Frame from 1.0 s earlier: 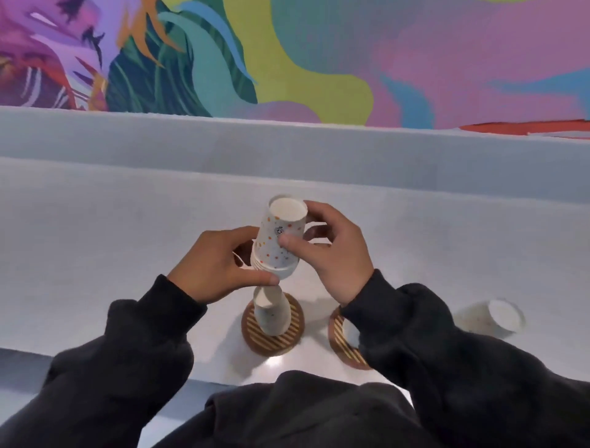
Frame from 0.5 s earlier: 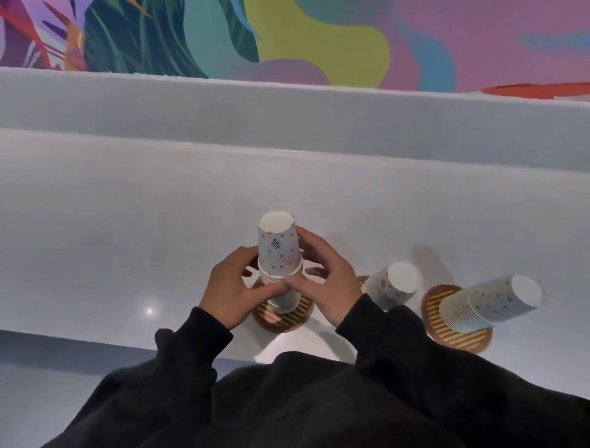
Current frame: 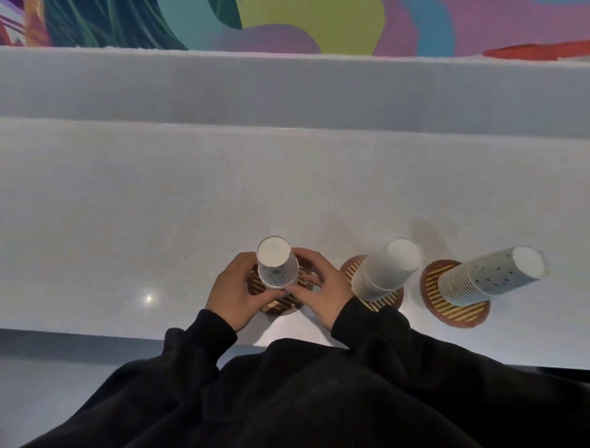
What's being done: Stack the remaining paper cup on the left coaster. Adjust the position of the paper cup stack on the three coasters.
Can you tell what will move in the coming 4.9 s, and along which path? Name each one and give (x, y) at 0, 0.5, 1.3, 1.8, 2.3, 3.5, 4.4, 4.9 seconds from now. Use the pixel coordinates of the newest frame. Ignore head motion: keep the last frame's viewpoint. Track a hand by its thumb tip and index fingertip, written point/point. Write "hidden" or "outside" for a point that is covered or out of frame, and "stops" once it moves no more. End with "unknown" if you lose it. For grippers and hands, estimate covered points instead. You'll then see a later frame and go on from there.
left hand: (289, 290)/(272, 256) (288, 293)/(270, 259) (289, 296)/(270, 265) (285, 292)/(238, 235) (409, 282)/(400, 230) (410, 278)/(398, 241) (292, 268)/(266, 242) (299, 287)/(270, 255)
right hand: (288, 287)/(293, 249) (288, 290)/(294, 256) (287, 293)/(295, 256) (348, 325)/(344, 310) (376, 299)/(403, 259) (383, 291)/(400, 257) stops

